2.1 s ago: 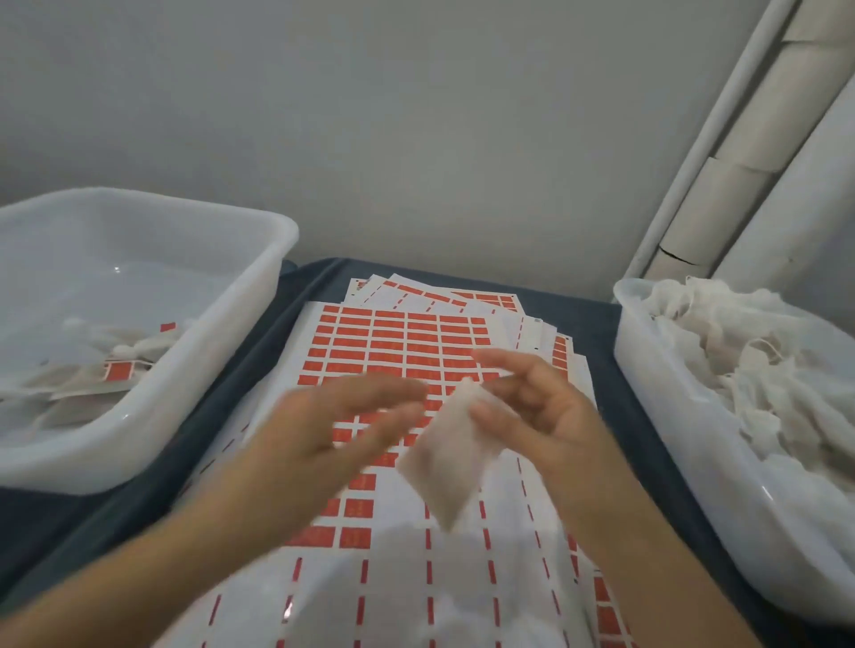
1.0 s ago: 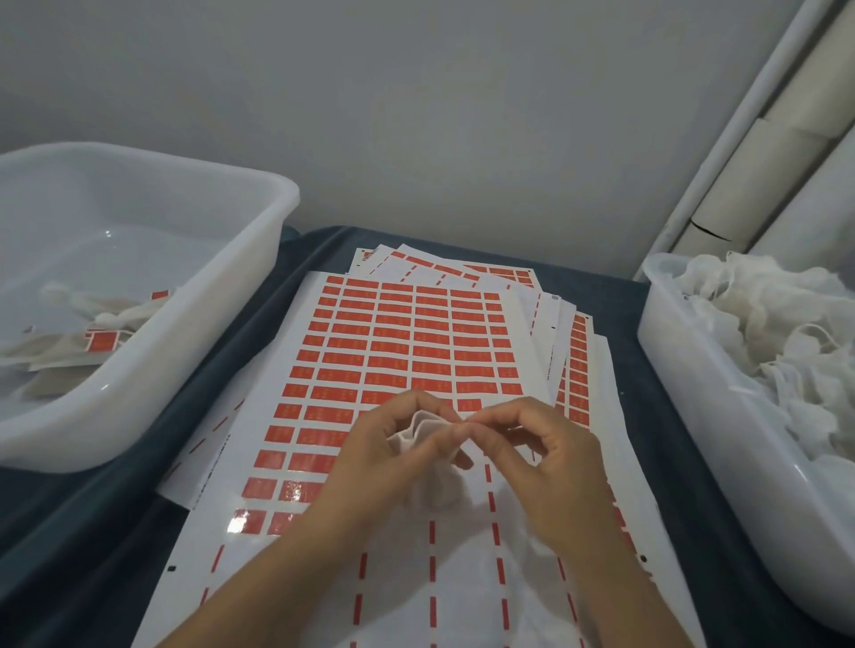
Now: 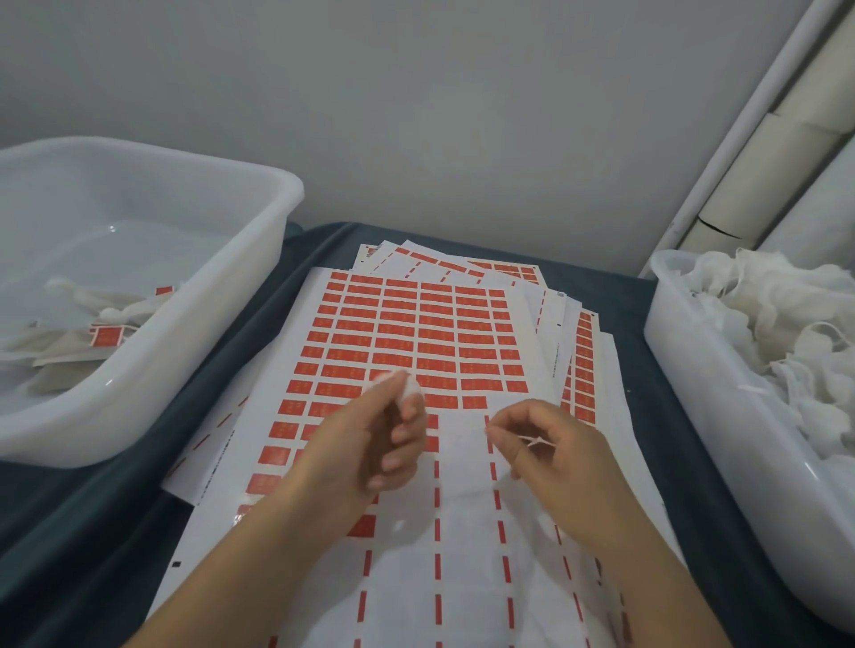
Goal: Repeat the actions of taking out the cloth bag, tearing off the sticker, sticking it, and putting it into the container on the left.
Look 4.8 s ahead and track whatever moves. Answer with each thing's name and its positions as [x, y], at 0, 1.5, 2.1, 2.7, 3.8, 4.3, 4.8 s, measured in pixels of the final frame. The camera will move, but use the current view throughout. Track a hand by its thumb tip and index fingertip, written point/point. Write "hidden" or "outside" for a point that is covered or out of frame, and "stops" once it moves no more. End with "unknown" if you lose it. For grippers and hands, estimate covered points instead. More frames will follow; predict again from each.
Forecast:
small white cloth drawstring bag: [390, 421] [460, 451] [484, 455] [487, 463] [373, 423] [357, 424] hidden
left hand: [409, 375]/[417, 431] [465, 431]/[471, 458] [463, 418]/[455, 410] [476, 430]/[472, 440] [497, 405]/[488, 360] [474, 394]/[468, 356] [482, 398]/[483, 361]
right hand: [483, 429]/[488, 430] [454, 447]/[449, 425] [485, 427]/[465, 421] [486, 424]/[466, 421] [535, 388]/[551, 373] [489, 413]/[501, 389] [494, 399]/[505, 375]

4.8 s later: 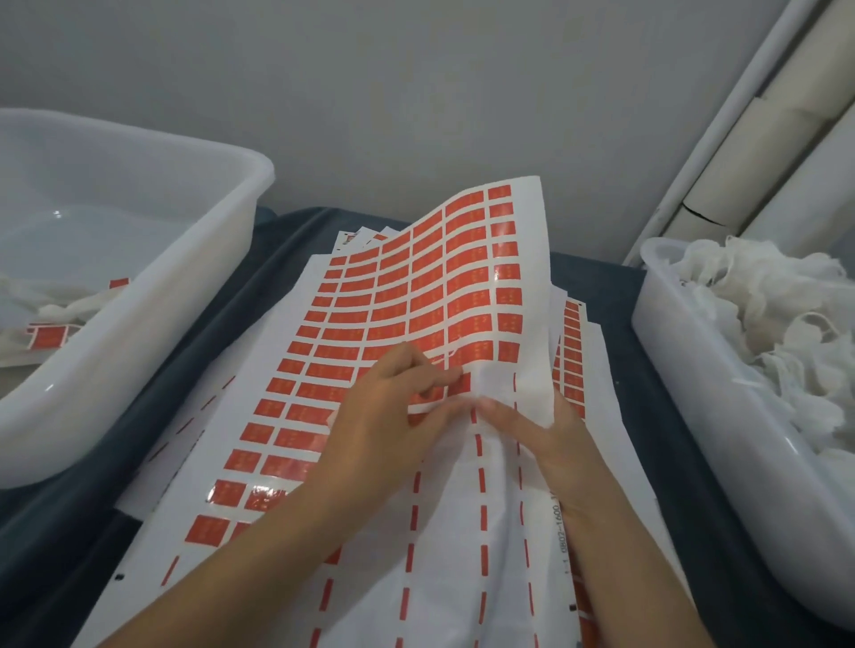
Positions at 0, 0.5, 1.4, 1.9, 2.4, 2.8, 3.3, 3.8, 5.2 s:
small white cloth drawstring bag: hidden hidden hidden [434, 458] [408, 465] [394, 475] [392, 479] [384, 478] hidden
red and white sticker label: [449, 385] [449, 389] [483, 409] [532, 316] [543, 329] [483, 419] [484, 417] [465, 399] [483, 406]
left hand: [472, 399]/[471, 357] [469, 400]/[471, 369] [490, 414]/[474, 409] [494, 437]/[477, 435] [477, 406]/[481, 409] [466, 407]/[466, 421] [477, 412]/[475, 423] [463, 396]/[467, 398] [479, 418]/[485, 387]
right hand: [485, 399]/[495, 371] [478, 403]/[502, 365] [486, 403]/[477, 388] [483, 415]/[512, 342] [525, 389]/[548, 336] [492, 419]/[481, 409] [485, 417]/[481, 405] [531, 376]/[541, 319] [486, 402]/[494, 396]

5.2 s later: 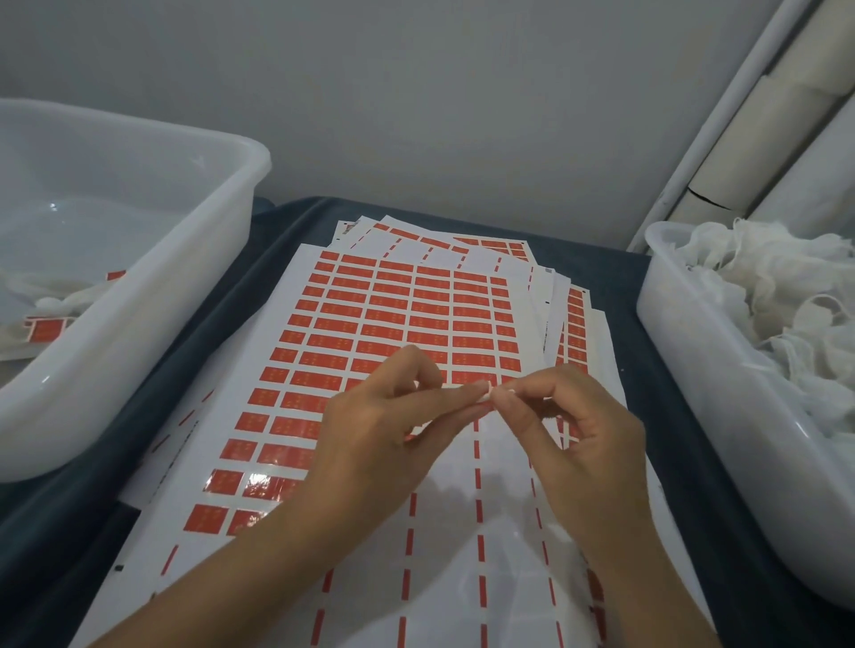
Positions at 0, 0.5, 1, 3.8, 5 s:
small white cloth drawstring bag: hidden [407, 488] [408, 489] outside outside
red and white sticker label: [486, 395] [477, 385] [481, 388] outside outside
left hand: [482, 406]/[488, 375] [469, 383]/[484, 384] [472, 387]/[487, 386] unknown
right hand: [489, 389]/[497, 384] [495, 401]/[495, 380] [505, 400]/[497, 381] unknown

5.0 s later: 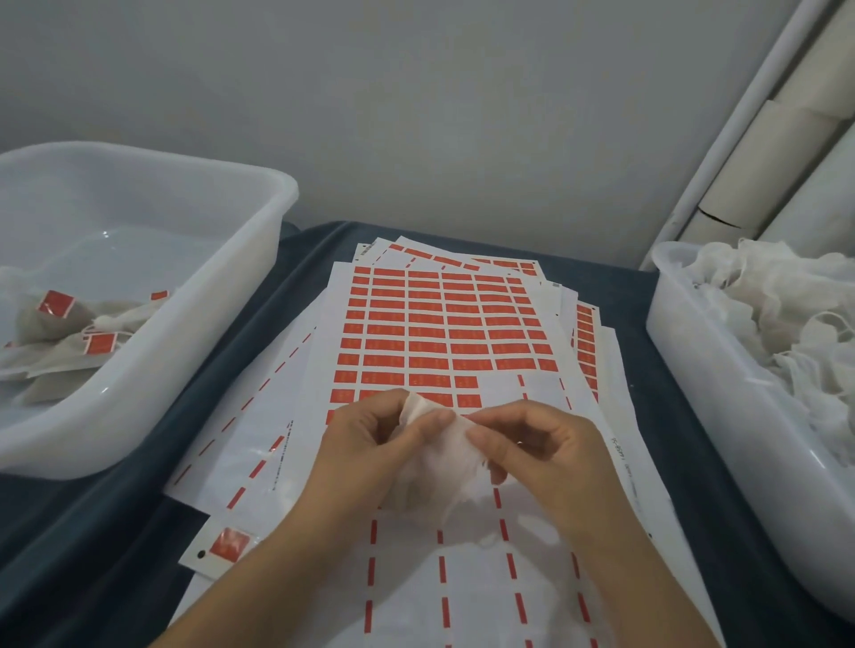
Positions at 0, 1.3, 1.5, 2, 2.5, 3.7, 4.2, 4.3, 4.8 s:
small white cloth drawstring bag: [434, 461] [425, 430] [366, 404] [453, 478] [482, 487] [466, 502] [474, 462] [472, 465] [466, 484]
left hand: [446, 418]/[445, 419] [425, 379]/[474, 406] [376, 369]/[403, 379] [474, 458]/[460, 514] [487, 479]/[500, 469] [467, 433]/[452, 401] [476, 447]/[482, 457] [467, 439]/[479, 463] [399, 364]/[415, 391]
right hand: [475, 439]/[468, 418] [434, 485]/[416, 481] [445, 457]/[442, 461] [464, 431]/[449, 430] [471, 430]/[476, 399] [478, 438]/[445, 429] [478, 424]/[456, 425] [480, 426]/[452, 423] [468, 426]/[454, 390]

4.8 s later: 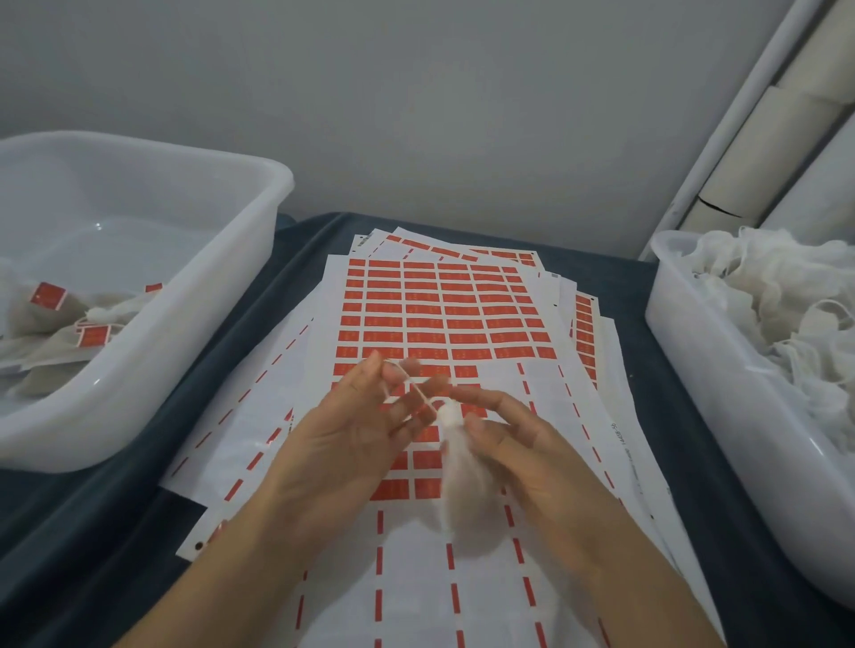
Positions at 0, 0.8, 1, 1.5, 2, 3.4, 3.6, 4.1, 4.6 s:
small white cloth drawstring bag: [464, 474] [367, 422] [359, 425] [350, 423] [355, 422] hidden hidden hidden hidden
sheet of red stickers: [448, 418] [447, 415] [444, 419] [442, 405] [449, 406] [456, 389] [454, 389] [451, 391] [449, 397]
red and white sticker label: hidden [456, 391] [456, 391] [456, 391] [457, 388] [459, 384] [458, 385] [458, 383] [408, 385]
left hand: [395, 354]/[412, 382] [501, 425]/[477, 368] [491, 430]/[478, 376] [478, 413]/[478, 380] [490, 425]/[485, 380] [482, 399]/[484, 371] [481, 399]/[486, 368] [493, 403]/[491, 376] [444, 364]/[431, 375]
right hand: [466, 416]/[451, 380] [538, 411]/[557, 386] [501, 430]/[532, 382] [494, 408]/[512, 390] [488, 387]/[519, 360] [504, 397]/[513, 348] [505, 397]/[511, 352] [509, 397]/[509, 362] [526, 386]/[588, 343]

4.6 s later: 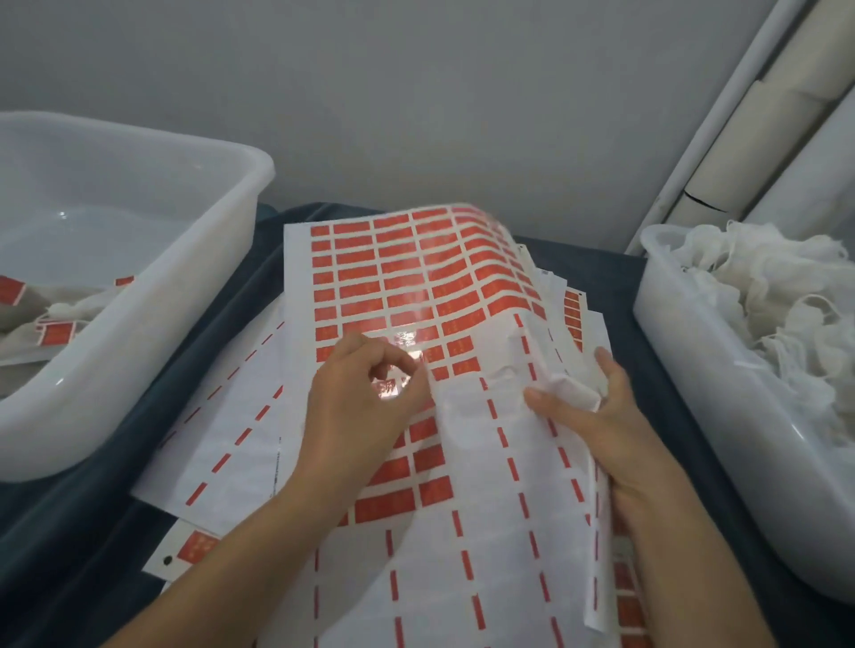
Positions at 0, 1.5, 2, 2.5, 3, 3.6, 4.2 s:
small white cloth drawstring bag: hidden [428, 444] [398, 471] [401, 473] [400, 472] [397, 468] hidden
sheet of red stickers: [438, 394] [438, 412] stops
red and white sticker label: [397, 383] [538, 303] [490, 418] [489, 415] [482, 413] [479, 400] [488, 402]
left hand: [434, 361]/[421, 373] [527, 433]/[495, 420] [474, 407]/[475, 421] [481, 406]/[482, 422] [485, 408]/[484, 424] [478, 397]/[485, 406] [484, 414]/[486, 382]
right hand: [518, 383]/[579, 339] [517, 402]/[540, 327] [497, 410]/[486, 388] [494, 414]/[486, 400] [492, 409]/[485, 394] [507, 407]/[498, 398] [516, 397]/[497, 399]

